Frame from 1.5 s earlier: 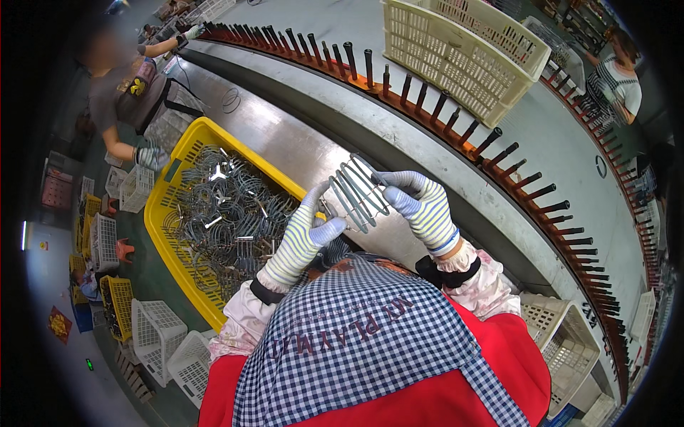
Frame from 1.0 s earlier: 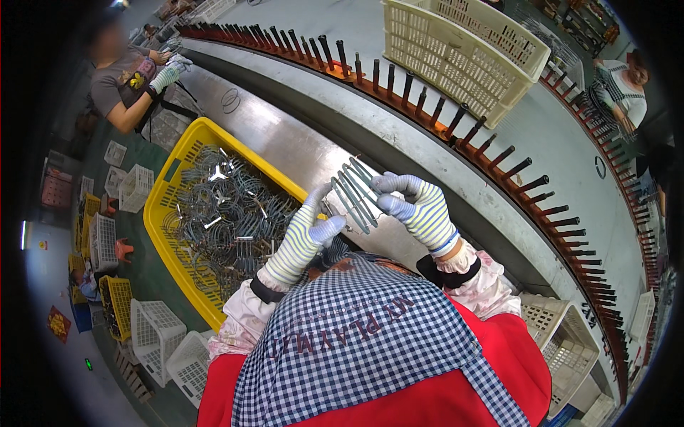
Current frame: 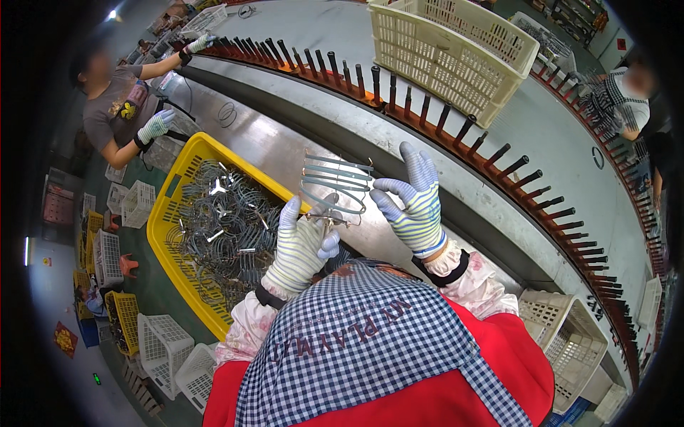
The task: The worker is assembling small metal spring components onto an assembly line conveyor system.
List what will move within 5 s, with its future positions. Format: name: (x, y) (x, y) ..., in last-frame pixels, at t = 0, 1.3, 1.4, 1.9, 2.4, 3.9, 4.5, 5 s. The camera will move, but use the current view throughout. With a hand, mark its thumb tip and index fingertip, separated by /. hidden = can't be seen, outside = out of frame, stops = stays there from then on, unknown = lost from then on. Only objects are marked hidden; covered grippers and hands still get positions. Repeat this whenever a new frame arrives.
coiled metal wire holder with stem: (337, 187) (564, 139) (567, 141) (518, 100) (472, 76) (348, 36) stops
left hand: (290, 196)/(334, 202) (395, 195)/(383, 162) (393, 190)/(386, 167) (388, 193)/(387, 177) (403, 201)/(409, 186) (391, 200)/(390, 201) (395, 206)/(390, 203) (392, 196)/(386, 178)
right hand: (373, 199)/(381, 185) (511, 134)/(509, 135) (521, 138)/(518, 138) (486, 120)/(488, 123) (445, 100)/(451, 103) (357, 154)/(344, 142) (377, 123)/(372, 110) (394, 111)/(392, 100)

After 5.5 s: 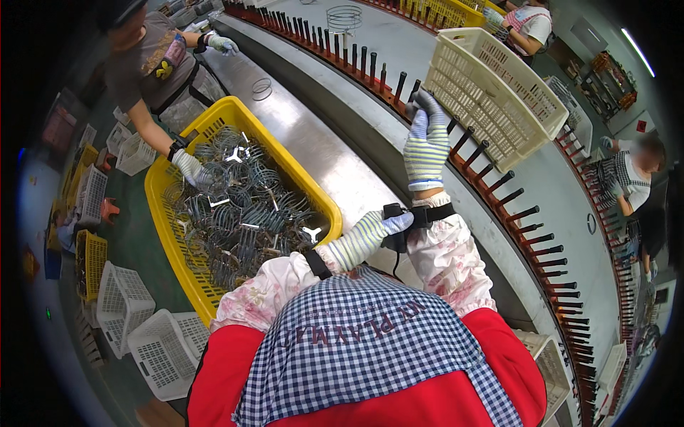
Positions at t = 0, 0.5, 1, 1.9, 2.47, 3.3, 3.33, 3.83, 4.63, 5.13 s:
coiled metal wire holder with stem: hidden hidden hidden hidden (182, 229) (172, 225) (171, 223) (226, 207) (289, 152) (326, 137)
left hand: (408, 216)/(411, 223) (284, 130)/(303, 127) (307, 152)/(295, 135) (262, 183)/(265, 182) (176, 249)/(170, 245) (172, 242)/(170, 238) (171, 240)/(170, 235) (214, 227)/(221, 219) (277, 180)/(270, 178) (299, 173)/(289, 164)
right hand: (420, 110)/(421, 94) (321, 215)/(320, 202) (290, 231)/(299, 217) (283, 260)/(284, 249) (353, 257)/(350, 247) (330, 256)/(327, 247) (328, 253)/(325, 244) (285, 238)/(287, 232) (319, 215)/(314, 220) (337, 206)/(327, 211)

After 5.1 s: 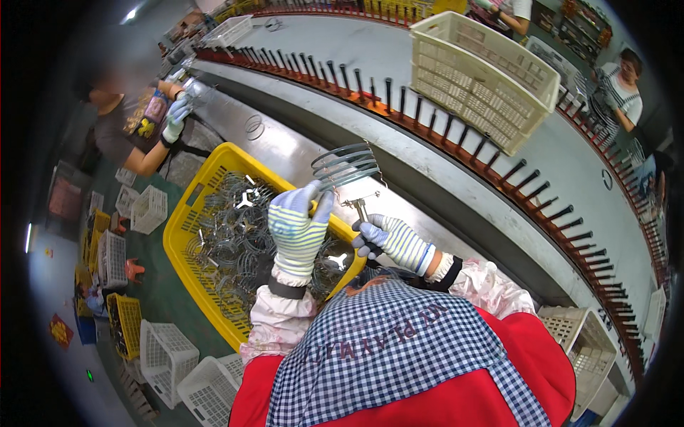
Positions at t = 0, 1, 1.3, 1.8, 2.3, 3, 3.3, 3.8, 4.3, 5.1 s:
coiled metal wire holder with stem: (346, 169) (563, 161) (550, 170) (444, 123) stops
coiled metal wire holder with stem: hidden hidden (254, 245) (233, 276) (245, 226) (592, 176) (623, 240) (610, 234) (580, 224) (572, 146)
coiled metal wire holder with stem: hidden hidden hidden hidden hidden hidden hidden hidden (253, 288) (445, 188)
left hand: (327, 198)/(318, 191) (223, 275)/(220, 271) (238, 272)/(233, 266) (225, 279)/(225, 270) (238, 247)/(238, 227) (326, 228)/(317, 195) (294, 232)/(287, 213) (215, 270)/(211, 259) (268, 286)/(261, 283) (364, 231)/(364, 230)
right hand: (365, 224)/(356, 229) (539, 172)/(539, 172) (527, 179)/(534, 182) (447, 195)/(454, 180) (377, 227)/(380, 203) (545, 178)/(546, 173) (600, 206)/(604, 212) (591, 238)/(593, 241) (554, 227)/(556, 234) (387, 253)/(385, 239)

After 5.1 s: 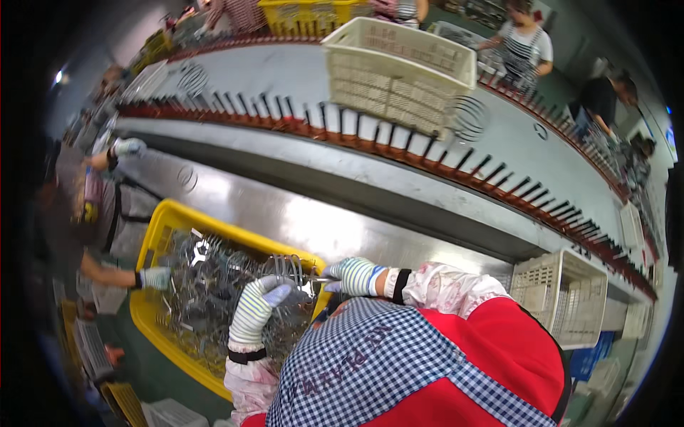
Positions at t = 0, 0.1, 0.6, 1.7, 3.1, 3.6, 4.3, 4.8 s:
coiled metal wire holder with stem: (286, 278) (363, 263) (599, 195) (577, 199) hidden (430, 203) stops
coiled metal wire holder with stem: hidden hidden hidden hidden (247, 319) (234, 317) (546, 175) (623, 216)
left hand: (291, 289)/(294, 285) (319, 274)/(313, 254) (324, 264)/(319, 248) (215, 366)/(210, 359) (243, 319)/(243, 310) (261, 324)/(259, 314) (289, 311)/(291, 304) (290, 315)/(294, 309)
right hand: (331, 290)/(328, 276) (362, 276)/(361, 267) (569, 187)/(567, 190) (539, 234)/(538, 233) (311, 311)/(319, 310) (317, 307)/(319, 318) (509, 171)/(507, 166) (595, 193)/(597, 200)

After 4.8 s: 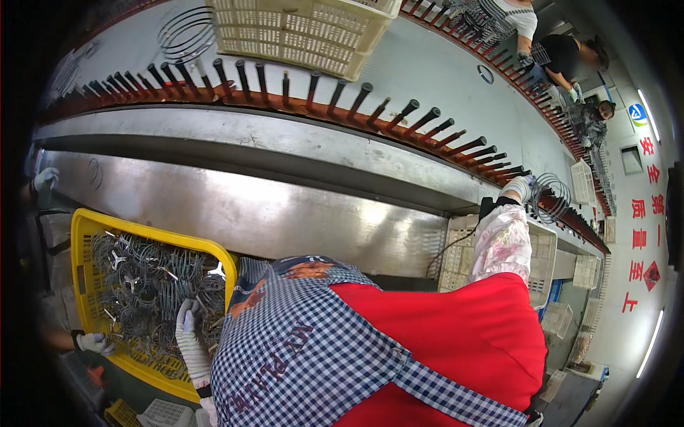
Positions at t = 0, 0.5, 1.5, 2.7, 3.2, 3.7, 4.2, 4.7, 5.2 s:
coiled metal wire holder with stem: (549, 197) (540, 204) (517, 219) (118, 37) stops
coiled metal wire holder with stem: hidden hidden hidden (118, 379) (157, 332) (338, 91) (567, 187) (576, 173) (546, 127)
left hand: (187, 311)/(189, 300) (168, 330)/(169, 318) (160, 372)/(160, 374) (110, 383)/(105, 380) (135, 303)/(131, 293) (148, 296)/(146, 283) (155, 297)/(153, 284) (157, 298)/(156, 286) (146, 333)/(143, 323)
right hand: (520, 170)/(520, 176) (510, 191)/(510, 191) (476, 201)/(479, 200) (345, 219)/(341, 202) (212, 310)/(208, 295) (349, 152)/(343, 151) (540, 159)/(537, 160) (549, 151)/(548, 154) (510, 140)/(511, 141)

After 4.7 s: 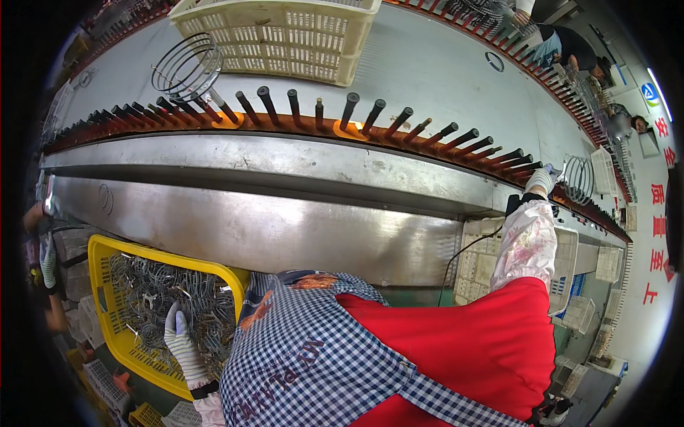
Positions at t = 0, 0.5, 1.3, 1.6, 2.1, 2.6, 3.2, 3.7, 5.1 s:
coiled metal wire holder with stem: (577, 179) (543, 141) (526, 147) (509, 126) (484, 125) (418, 107) (338, 64) (294, 60) (294, 60)
coiled metal wire holder with stem: hidden hidden hidden hidden hidden hidden (183, 300) (185, 305) (342, 162)
left hand: (178, 314)/(177, 303) (162, 345)/(160, 337) (186, 380)/(187, 383) (197, 377)/(199, 380) (190, 393)/(194, 391) (167, 375)/(169, 371) (180, 320)/(182, 314) (181, 324)/(185, 315) (218, 255)/(218, 239)
right hand: (548, 164)/(549, 168) (511, 161)/(513, 161) (492, 164)/(495, 171) (476, 149)/(476, 151) (449, 148)/(447, 147) (397, 131)/(399, 127) (322, 97)/(334, 93) (270, 128)/(283, 116) (346, 209)/(335, 210)

